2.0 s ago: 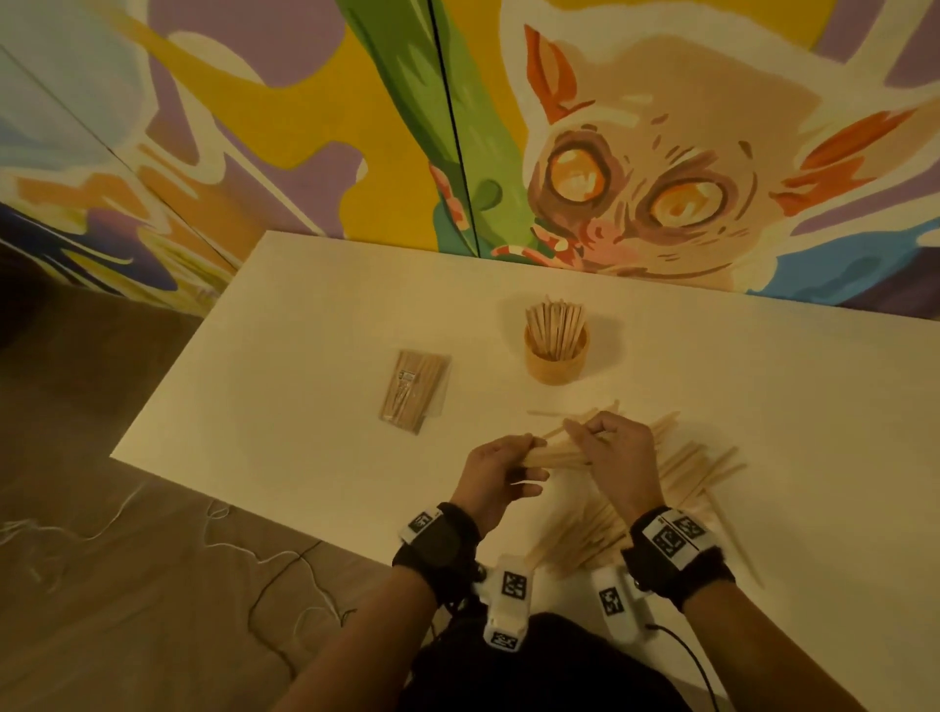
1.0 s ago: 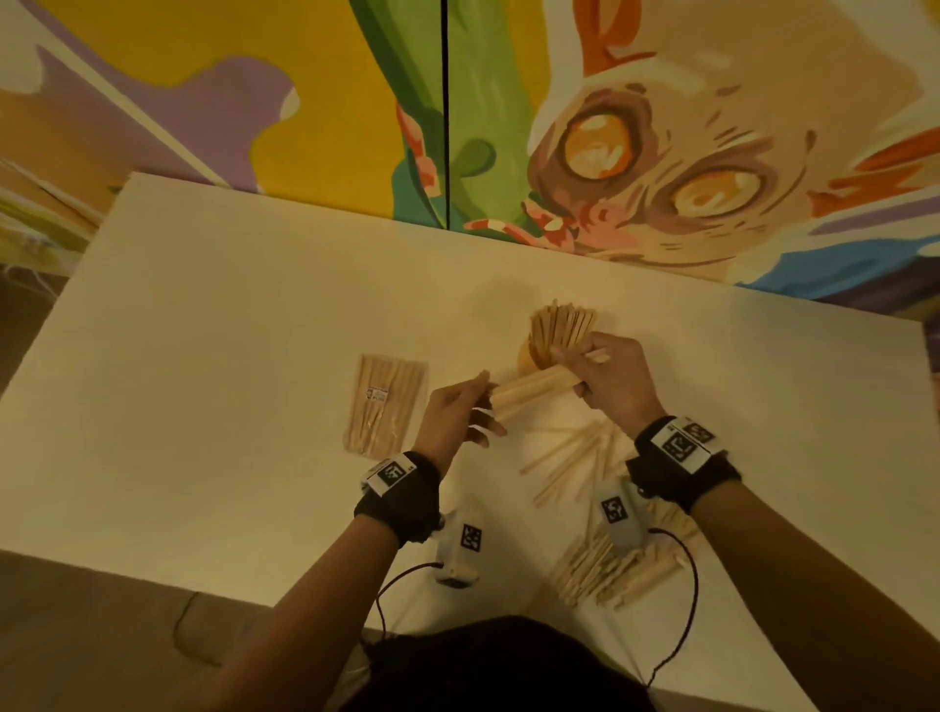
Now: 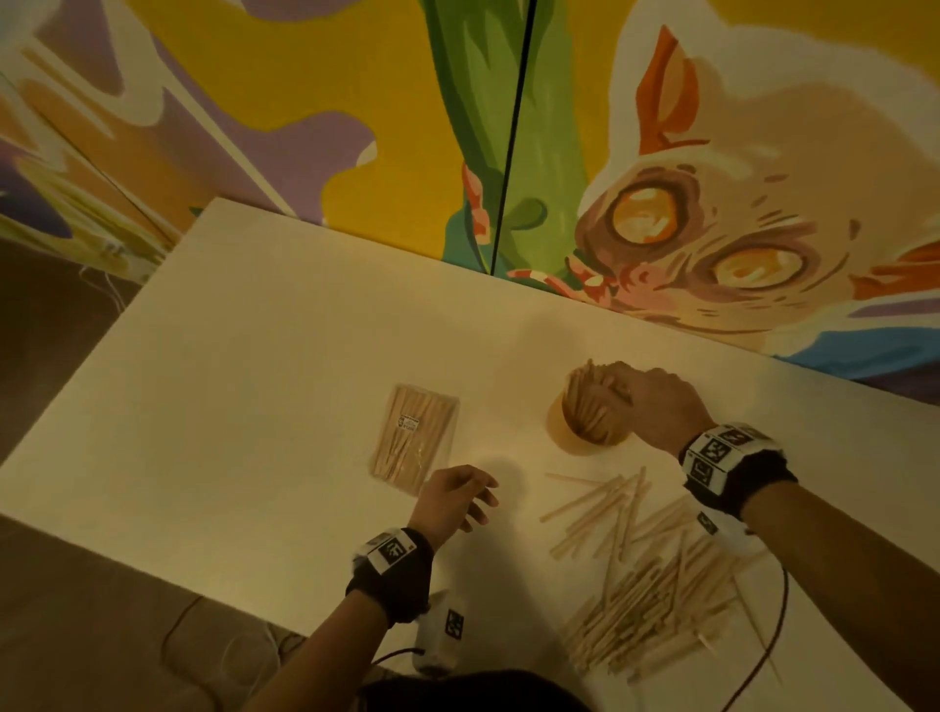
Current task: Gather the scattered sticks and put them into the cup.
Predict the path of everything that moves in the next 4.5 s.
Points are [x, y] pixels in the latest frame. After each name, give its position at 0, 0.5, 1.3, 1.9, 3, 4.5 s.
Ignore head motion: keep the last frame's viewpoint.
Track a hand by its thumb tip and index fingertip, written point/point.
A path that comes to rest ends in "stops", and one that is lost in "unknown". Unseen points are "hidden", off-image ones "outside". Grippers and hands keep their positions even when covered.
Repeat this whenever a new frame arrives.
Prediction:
bundle of wooden sticks: hidden hidden [680, 595] [685, 577] [724, 631] [763, 662]
left hand: [480, 476]/[494, 489] [525, 546]/[530, 557] [677, 645]/[617, 587] [659, 598]/[653, 571] [705, 640]/[697, 639] [744, 669]/[707, 651]
right hand: [598, 386]/[605, 374] [709, 471]/[698, 493] outside outside [734, 618]/[716, 623] [816, 619]/[788, 643]

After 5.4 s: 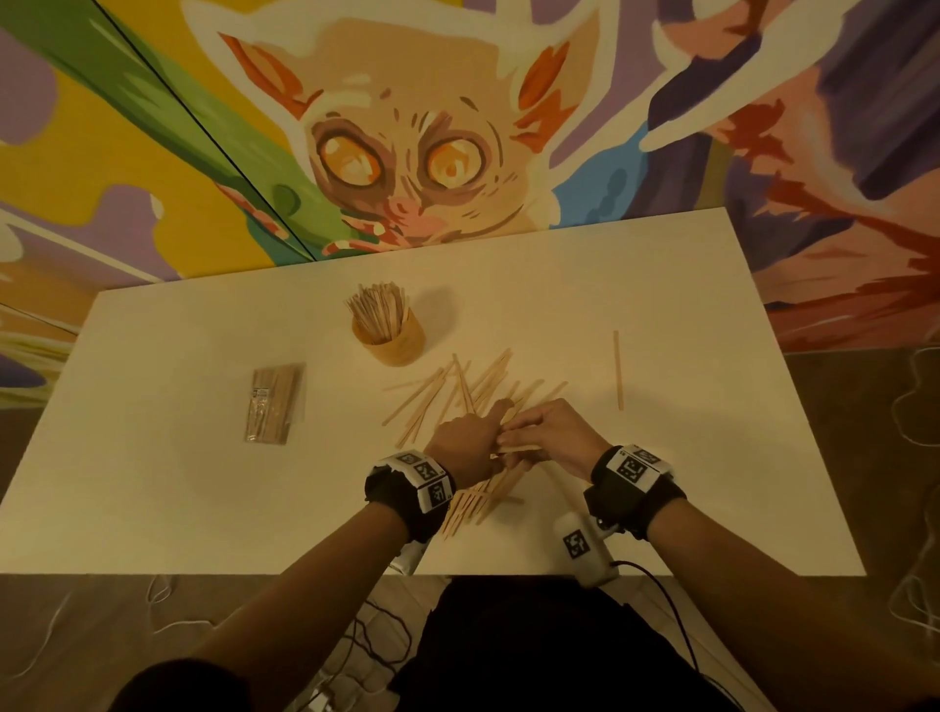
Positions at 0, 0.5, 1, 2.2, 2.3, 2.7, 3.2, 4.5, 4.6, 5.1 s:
bundle of wooden sticks: [511, 445] [488, 424] [477, 422] [385, 373] [378, 372] [366, 362] [347, 352] [382, 317] [379, 316] hidden
left hand: [510, 457]/[511, 402] [460, 419]/[461, 414] [452, 402]/[451, 417] [366, 360]/[370, 372] [360, 355]/[368, 370] [346, 342]/[355, 364] [323, 326]/[335, 353] [330, 371]/[347, 381] [336, 373]/[352, 385] [400, 433]/[403, 444]
right hand: [499, 441]/[496, 437] [517, 420]/[510, 416] [479, 400]/[482, 412] [384, 343]/[395, 372] [380, 342]/[392, 369] [374, 325]/[380, 347] [361, 319]/[364, 346] [376, 323]/[400, 325] [371, 319]/[395, 317] [467, 291]/[477, 301]

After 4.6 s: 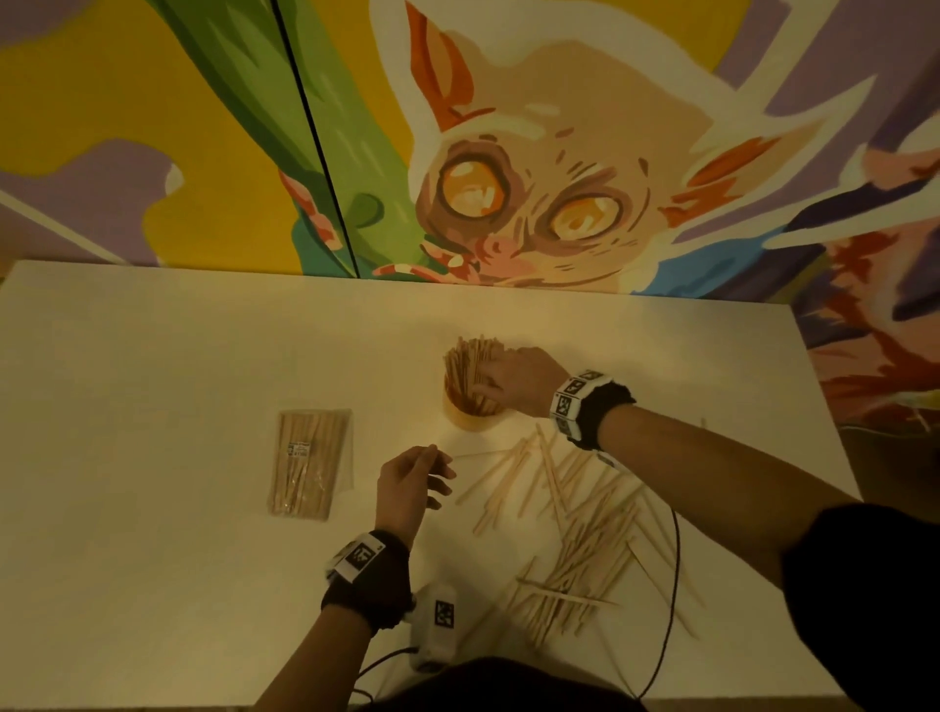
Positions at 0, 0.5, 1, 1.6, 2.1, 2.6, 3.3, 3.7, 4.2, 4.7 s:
bundle of wooden sticks: hidden hidden [604, 557] [604, 557] [616, 555] [610, 541] [561, 529] [621, 544] [663, 557] [679, 511]
left hand: [430, 450]/[448, 466] [494, 525]/[497, 539] [503, 641]/[486, 621] [552, 570]/[525, 560] [615, 594]/[563, 562] [595, 571]/[579, 551] [536, 564]/[534, 554] [591, 537]/[593, 551] [636, 569]/[627, 568] [692, 479]/[678, 514]
right hand: [474, 385]/[494, 381] [610, 377]/[615, 388] [673, 676]/[686, 702] [634, 605]/[618, 595] [656, 624]/[643, 619] [667, 613]/[661, 618] [657, 590]/[655, 602] [677, 511]/[660, 518] [675, 529]/[661, 547] [734, 507]/[692, 528]

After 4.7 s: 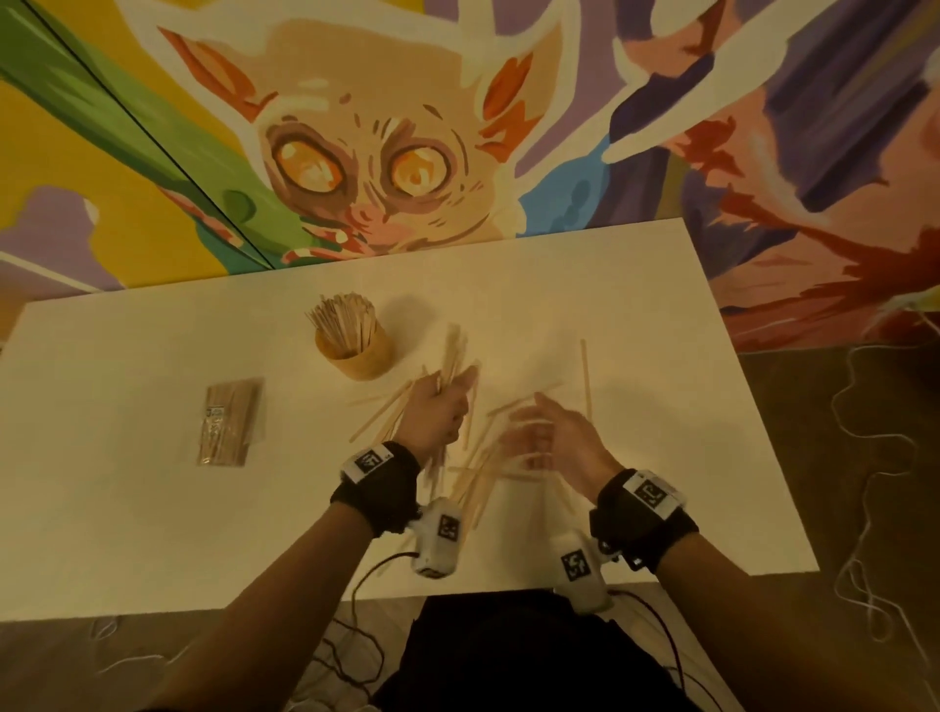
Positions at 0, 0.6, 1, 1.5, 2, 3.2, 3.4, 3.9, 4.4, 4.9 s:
bundle of wooden sticks: [445, 393] [461, 394] [429, 383] [452, 390] [454, 396] [503, 501] [509, 498] [492, 487] [473, 481] [431, 458]
left hand: [475, 370]/[454, 399] [490, 380]/[476, 399] [455, 358]/[447, 395] [478, 368]/[467, 413] [484, 379]/[470, 415] [520, 515]/[514, 475] [526, 530]/[519, 490] [469, 471]/[480, 495] [450, 446]/[450, 480] [398, 433]/[411, 462]
right hand: [535, 394]/[510, 422] [481, 425]/[465, 459] [484, 444]/[472, 505] [491, 467]/[476, 505] [504, 433]/[478, 476] [487, 479]/[491, 493] [484, 496]/[493, 507] [509, 452]/[515, 477] [486, 437]/[501, 476] [455, 409]/[462, 446]

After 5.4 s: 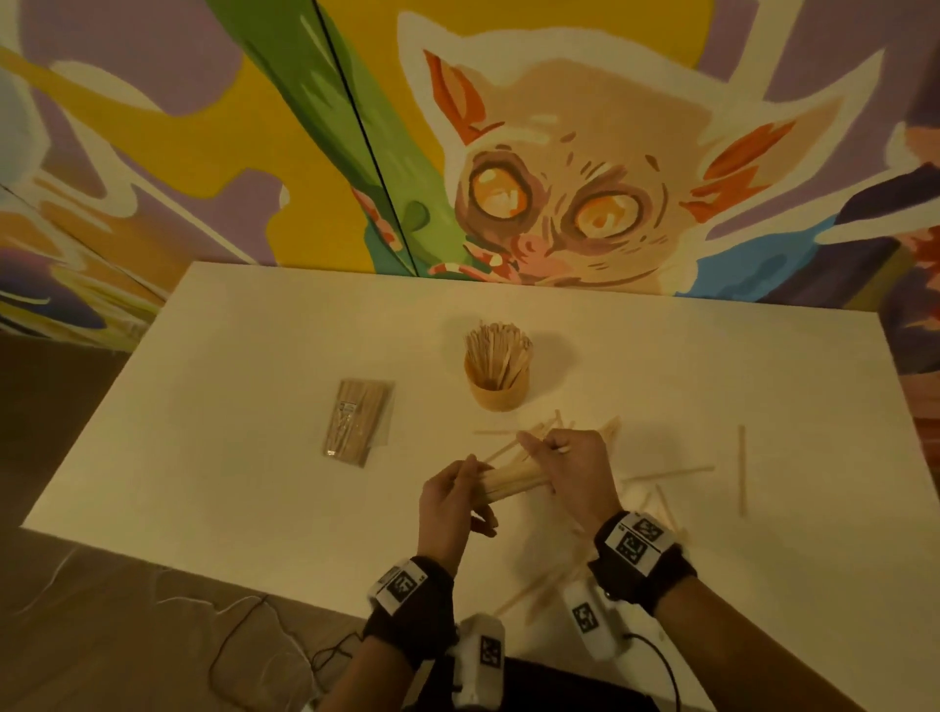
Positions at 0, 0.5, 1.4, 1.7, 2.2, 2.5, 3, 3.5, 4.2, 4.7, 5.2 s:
bundle of wooden sticks: [513, 477] [503, 345] [486, 355] hidden hidden hidden hidden hidden hidden hidden hidden
bundle of wooden sticks: [555, 458] [555, 458] [555, 458] [555, 458] [575, 457] [607, 460] [620, 476] [618, 486] [594, 470] [597, 463] [527, 452]
left hand: [474, 459]/[495, 474] [440, 425]/[457, 434] [460, 423]/[469, 431] [481, 459]/[480, 428] [555, 475]/[540, 453] [612, 497]/[592, 452] [605, 495]/[606, 478] [601, 503]/[603, 484] [608, 477]/[600, 471] [608, 451]/[612, 466] [532, 435]/[540, 448]
right hand: [523, 431]/[543, 469] [495, 302]/[520, 317] [464, 320]/[488, 327] [538, 308]/[555, 324] [717, 640]/[718, 666] [730, 663]/[727, 693] [734, 663]/[732, 685] [735, 662]/[734, 680] [734, 617]/[726, 634] [619, 544]/[613, 566] [607, 574]/[610, 592]

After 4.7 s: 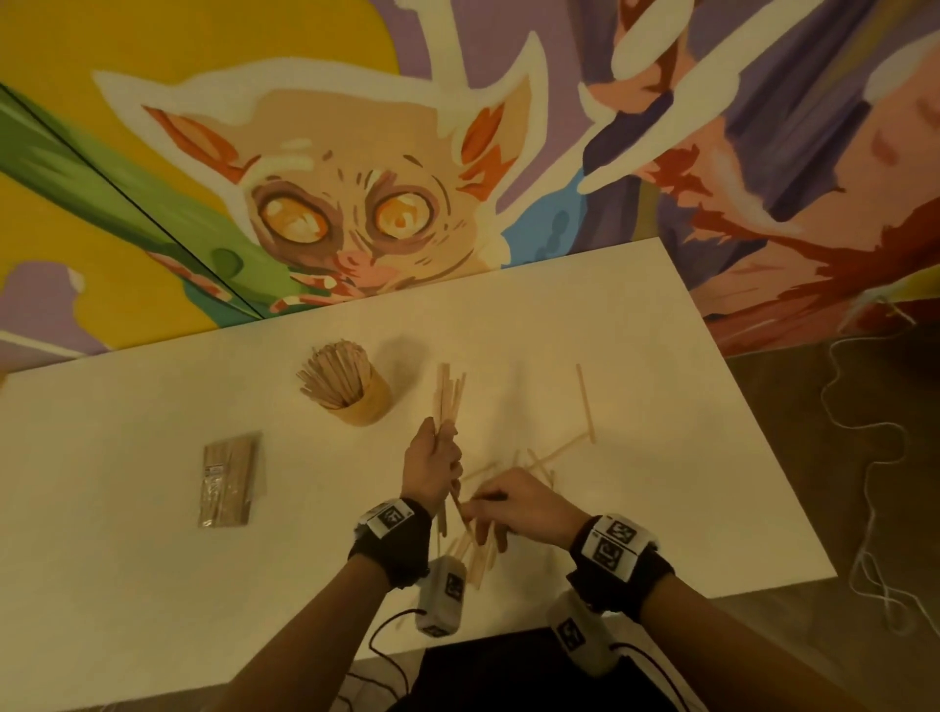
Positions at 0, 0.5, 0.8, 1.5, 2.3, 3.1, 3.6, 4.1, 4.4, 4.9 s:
bundle of wooden sticks: [444, 440] [371, 453] [402, 462] [399, 491] [396, 494] [387, 484] [367, 460] [352, 379] [331, 368] [319, 373]
left hand: [448, 426]/[454, 438] [374, 436]/[382, 445] [418, 447]/[421, 471] [414, 501]/[400, 522] [398, 508]/[395, 480] [390, 473]/[389, 481] [348, 450]/[355, 465] [312, 446]/[333, 447] [334, 471]/[345, 473] [358, 492]/[365, 499]
right hand: [465, 505]/[469, 526] [465, 536]/[469, 551] [415, 487]/[412, 511] [394, 463]/[408, 481] [423, 479]/[422, 481] [398, 475]/[400, 479] [381, 428]/[386, 448] [366, 353]/[379, 360] [324, 359]/[343, 358] [316, 371]/[330, 350]

